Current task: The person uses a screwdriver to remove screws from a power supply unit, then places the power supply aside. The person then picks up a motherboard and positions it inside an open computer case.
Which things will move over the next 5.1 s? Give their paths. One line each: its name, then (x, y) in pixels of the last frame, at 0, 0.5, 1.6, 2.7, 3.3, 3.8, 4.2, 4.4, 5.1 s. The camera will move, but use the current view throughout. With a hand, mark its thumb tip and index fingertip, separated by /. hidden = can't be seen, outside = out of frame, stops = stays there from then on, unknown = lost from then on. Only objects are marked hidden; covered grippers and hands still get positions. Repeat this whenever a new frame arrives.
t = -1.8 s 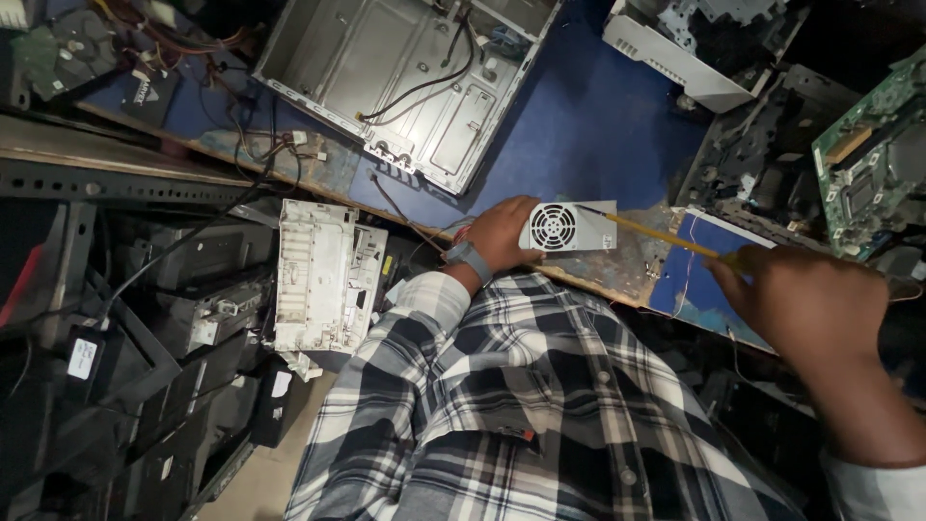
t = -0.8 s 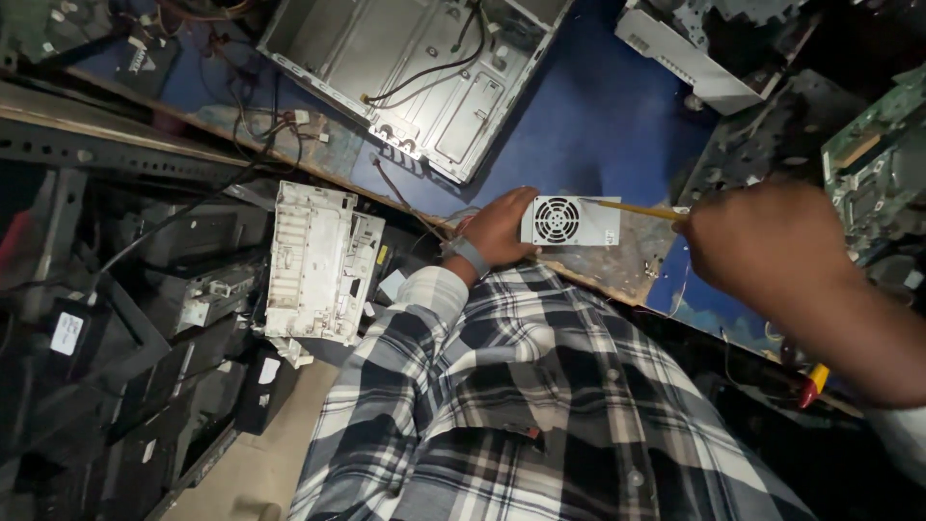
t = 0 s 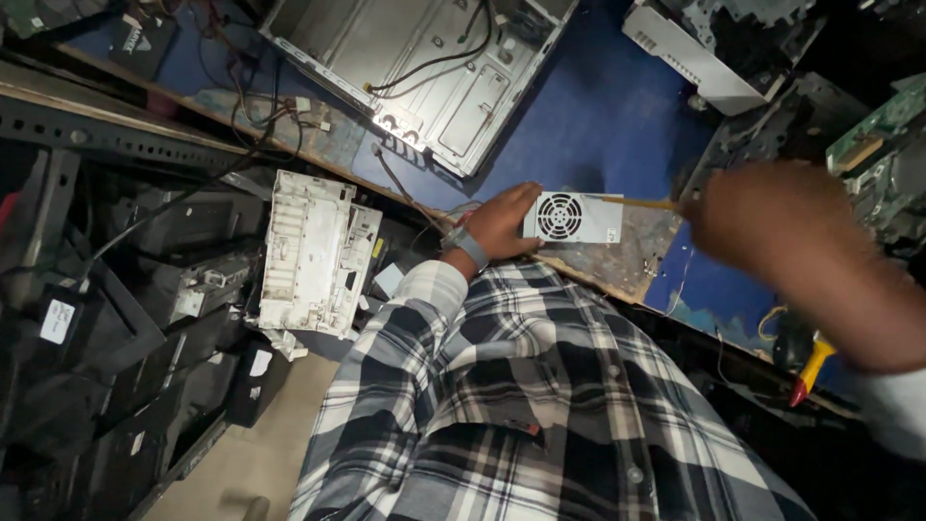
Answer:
long yellow screwdriver: (654, 204) (661, 208) (663, 210) (663, 207) (666, 200) (674, 235) (565, 214) (592, 233) (601, 273)
left hand: (539, 243)/(540, 184) (538, 244)/(539, 189) (539, 244)/(538, 195) (539, 243)/(540, 188) (540, 243)/(539, 184) (549, 234)/(547, 182) (589, 226)/(596, 223) (600, 246)/(605, 238) (610, 283)/(620, 269)
right hand: (701, 228)/(734, 239) (711, 237)/(745, 252) (728, 234)/(743, 228) (722, 224)/(718, 208) (726, 224)/(744, 223) (719, 291)/(730, 290) (593, 283)/(581, 272) (642, 271)/(644, 258) (693, 279)/(692, 265)

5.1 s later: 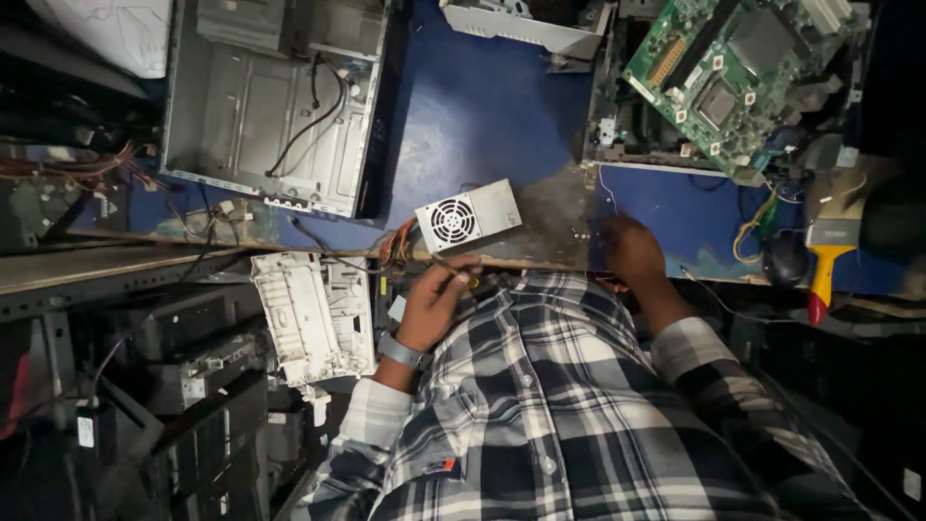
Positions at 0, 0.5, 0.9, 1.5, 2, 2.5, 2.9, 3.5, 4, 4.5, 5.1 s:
long yellow screwdriver: (454, 269) (462, 272) (464, 279) (464, 288) (488, 282) (493, 289) (454, 268) (510, 256) (500, 267) (505, 267) (508, 261)
left hand: (464, 276)/(475, 259) (473, 276)/(481, 264) (473, 282)/(479, 272) (470, 288)/(475, 275) (493, 286)/(493, 265) (493, 294)/(494, 281) (449, 267)/(454, 264) (356, 240)/(355, 227) (360, 233)/(366, 216) (366, 232)/(372, 217) (381, 222)/(377, 190)
right hand: (602, 233)/(598, 220) (599, 237)/(598, 226) (599, 231)/(600, 221) (569, 231)/(572, 222) (510, 275)/(506, 273) (512, 290)/(508, 280) (505, 300)/(498, 281) (560, 306)/(554, 290) (560, 311)/(551, 290) (567, 310)/(560, 292) (571, 304)/(567, 296)

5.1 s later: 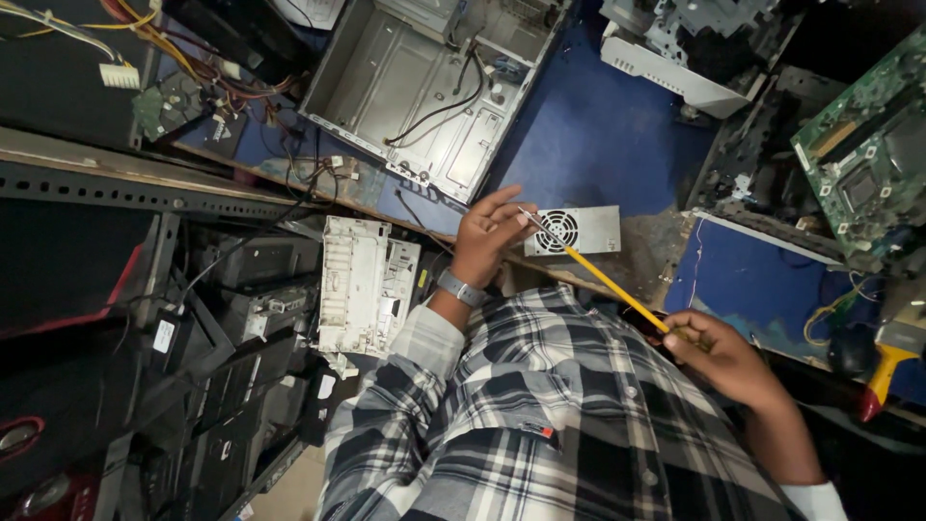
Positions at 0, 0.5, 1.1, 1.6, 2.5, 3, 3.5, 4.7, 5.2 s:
long yellow screwdriver: (611, 285) (633, 274) (622, 239) (611, 229) (550, 212) (547, 217) (536, 205) (552, 199) (557, 198)
left hand: (521, 218)/(520, 188) (526, 235)/(518, 211) (536, 231)/(530, 207) (536, 230)/(529, 207) (532, 227)/(522, 205) (531, 229)/(524, 203) (530, 229)/(525, 201) (537, 229)/(529, 204) (537, 233)/(524, 208)
right hand: (669, 340)/(661, 332) (693, 324)/(701, 309) (673, 269)/(688, 256) (657, 255)/(670, 237) (606, 228)/(601, 216) (589, 234)/(600, 239) (587, 212)/(597, 220) (585, 198)/(614, 200) (609, 198)/(620, 195)

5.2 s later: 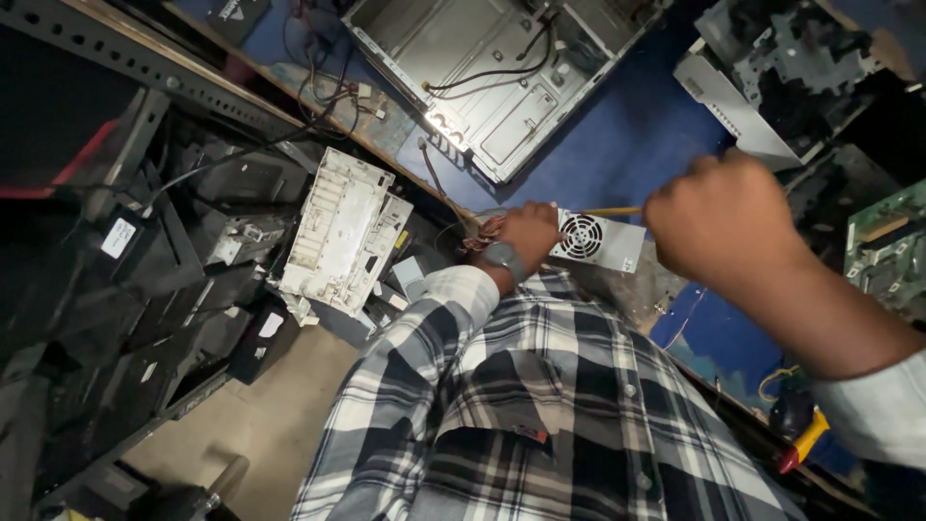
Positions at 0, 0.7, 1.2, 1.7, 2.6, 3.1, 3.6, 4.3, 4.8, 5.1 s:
long yellow screwdriver: (625, 211) (630, 223) (599, 221) (604, 223) (614, 219) (610, 222) (601, 220) (613, 216) (638, 228) (638, 225)
left hand: (559, 233)/(553, 205) (559, 268)/(557, 208) (539, 241)/(563, 192) (542, 257)/(558, 202) (540, 256)/(558, 204) (541, 258)/(558, 203) (542, 255)/(558, 202) (541, 257)/(557, 203) (543, 260)/(559, 206) (562, 251)/(568, 205)
right hand: (682, 228)/(694, 229) (673, 244)/(678, 247) (625, 259)/(634, 261) (654, 246)/(644, 232) (644, 234)/(682, 243) (662, 239)/(673, 236) (649, 240)/(647, 226) (651, 245)/(675, 249) (692, 254)/(707, 253) (686, 290)/(692, 288)

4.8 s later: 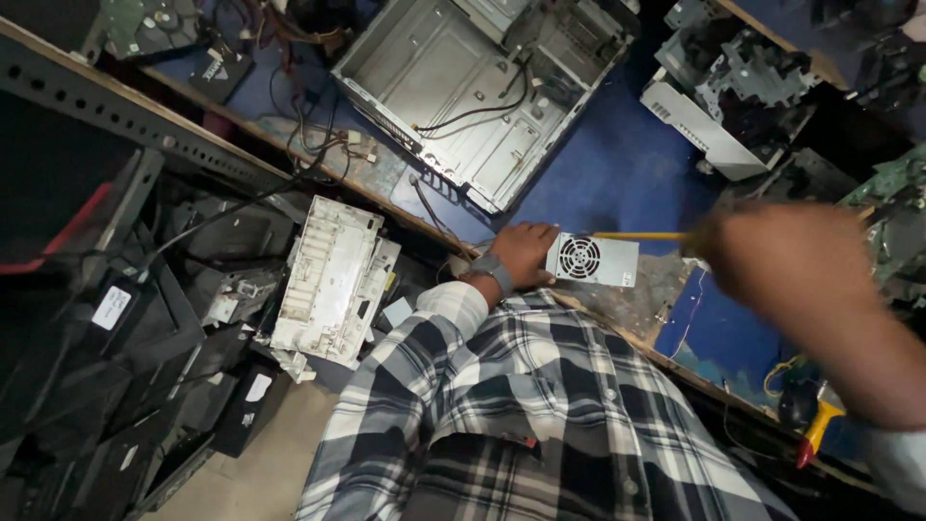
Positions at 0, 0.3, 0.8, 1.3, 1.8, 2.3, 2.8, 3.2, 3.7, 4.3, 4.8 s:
long yellow screwdriver: (654, 236) (645, 235) (564, 253) (551, 254) (560, 255) (551, 257) (552, 254) (551, 253) (547, 252) (534, 249) (558, 249)
left hand: (549, 281)/(558, 227) (569, 270)/(567, 226) (584, 266)/(587, 268) (570, 261)/(577, 259) (578, 257)/(586, 255) (565, 256)/(575, 254) (567, 255)/(575, 255) (567, 253)/(575, 254) (564, 251)/(571, 252) (546, 245)/(554, 249) (558, 231)/(558, 240)
right hand: (711, 253)/(723, 252) (700, 291)/(703, 289) (645, 321)/(648, 313) (684, 331)/(692, 317) (708, 301)/(718, 292) (673, 322)/(681, 317) (672, 327)/(684, 324) (676, 318)/(688, 310) (678, 318)/(684, 313) (690, 309)/(694, 303) (623, 314)/(624, 295)

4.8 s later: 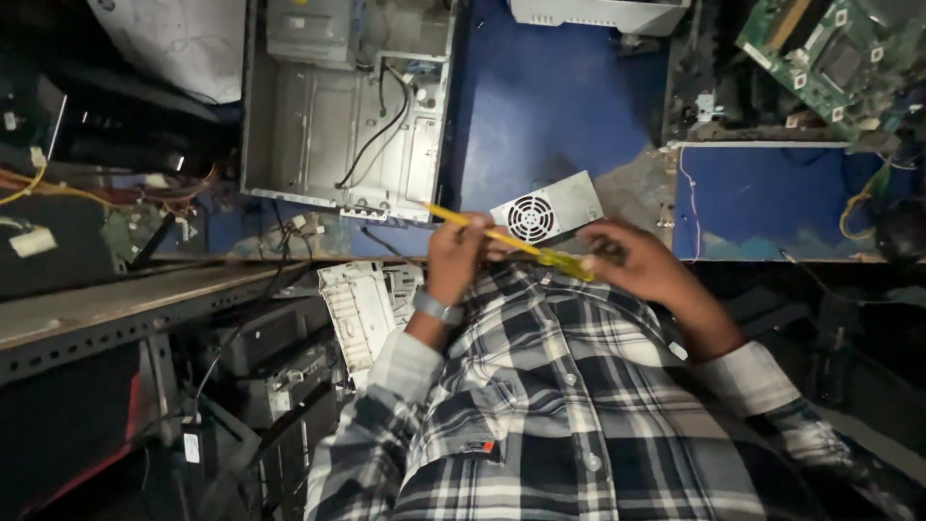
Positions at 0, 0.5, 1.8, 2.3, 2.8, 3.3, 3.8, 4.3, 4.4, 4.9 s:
silver power supply unit with fan grille: (547, 211) (549, 212) (516, 194) (541, 190) (584, 190) (597, 210) (597, 226) (588, 217) (588, 215) (599, 216)
long yellow screwdriver: (489, 233) (653, 189) (585, 187) (590, 198) (616, 230) (563, 160) stops
left hand: (477, 218)/(489, 222) (523, 267)/(502, 198) (459, 221)/(496, 205) (481, 225)/(523, 216) (555, 252)/(564, 224) (577, 276)/(554, 218) (557, 294)/(531, 221) (538, 286)/(511, 215) (529, 281)/(520, 224) (537, 261)/(481, 214)
right hand: (586, 263)/(586, 239) (647, 265)/(655, 276) (608, 227)/(614, 221) (609, 235)/(614, 227) (616, 219)/(628, 213) (654, 218)/(633, 171) (634, 229)/(620, 196) (652, 217)/(626, 173) (642, 225)/(631, 173) (665, 257)/(649, 215)

